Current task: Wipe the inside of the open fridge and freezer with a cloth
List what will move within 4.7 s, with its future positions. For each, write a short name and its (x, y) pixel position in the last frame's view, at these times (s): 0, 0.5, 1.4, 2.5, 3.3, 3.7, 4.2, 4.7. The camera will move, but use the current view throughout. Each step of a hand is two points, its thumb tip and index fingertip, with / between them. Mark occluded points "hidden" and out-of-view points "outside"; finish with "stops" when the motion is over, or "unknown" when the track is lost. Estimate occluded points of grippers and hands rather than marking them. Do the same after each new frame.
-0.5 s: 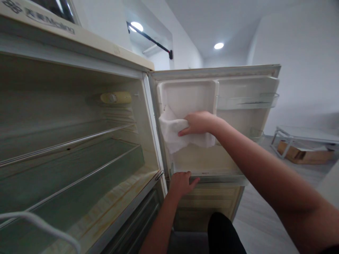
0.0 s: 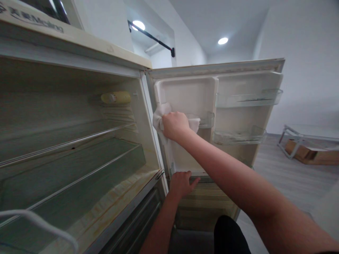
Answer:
white cleaning cloth: (171, 121) (182, 124) (183, 125) (221, 17) (189, 90) (171, 109) (189, 111) (186, 112)
right hand: (167, 126)/(167, 125) (192, 127)/(191, 118) (179, 130)/(169, 119) (200, 75)/(188, 52) (183, 100)/(183, 89) (169, 121)/(164, 111) (186, 120)/(188, 114) (181, 121)/(187, 117)

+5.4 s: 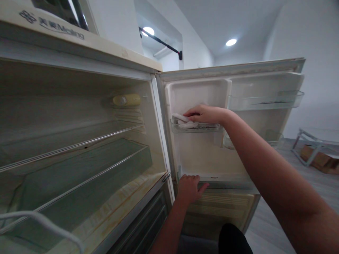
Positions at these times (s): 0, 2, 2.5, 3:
white cleaning cloth: (190, 123) (220, 195) (232, 249) (212, 226)
left hand: (208, 184)/(198, 184) (202, 192)/(193, 189) (199, 193)/(193, 189) (216, 245)/(214, 236)
right hand: (189, 120)/(183, 121) (224, 183)/(220, 179) (241, 235)/(234, 235) (218, 217)/(208, 215)

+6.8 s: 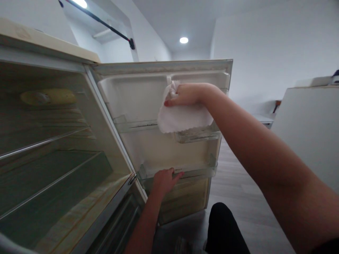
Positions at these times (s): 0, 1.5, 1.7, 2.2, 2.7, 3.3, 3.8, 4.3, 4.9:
white cleaning cloth: (183, 113) (195, 100) (207, 101) (241, 33) (179, 78) (209, 88) (199, 98) (197, 97) (185, 124)
right hand: (164, 104)/(173, 99) (204, 100)/(200, 94) (213, 104)/(212, 97) (229, 46)/(230, 23) (176, 85)/(171, 74) (193, 92)/(200, 88) (177, 92)/(185, 101) (178, 90)/(189, 94) (182, 127)/(179, 120)

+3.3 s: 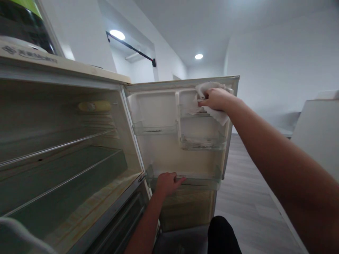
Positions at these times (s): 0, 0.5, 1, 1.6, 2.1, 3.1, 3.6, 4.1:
white cleaning cloth: (212, 101) (201, 109) (199, 109) (190, 130) (202, 129) (197, 133) (204, 134) (188, 148)
right hand: (198, 104)/(204, 101) (182, 105)/(190, 111) (184, 104)/(193, 106) (187, 133)/(185, 127) (207, 130)/(208, 125) (198, 134)/(198, 135) (205, 135)/(208, 139) (184, 156)/(182, 153)

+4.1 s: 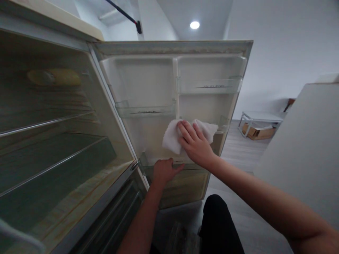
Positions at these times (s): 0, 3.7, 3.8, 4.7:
white cleaning cloth: (186, 134) hidden (150, 136) (175, 143)
left hand: (183, 165)/(172, 166) (166, 174)/(159, 162) stops

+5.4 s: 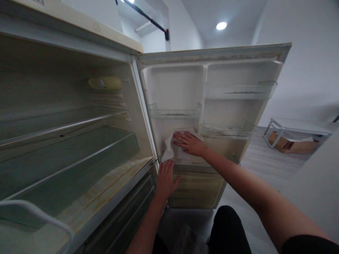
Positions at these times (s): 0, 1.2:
right hand: (184, 150)/(173, 143) (176, 153)/(170, 152)

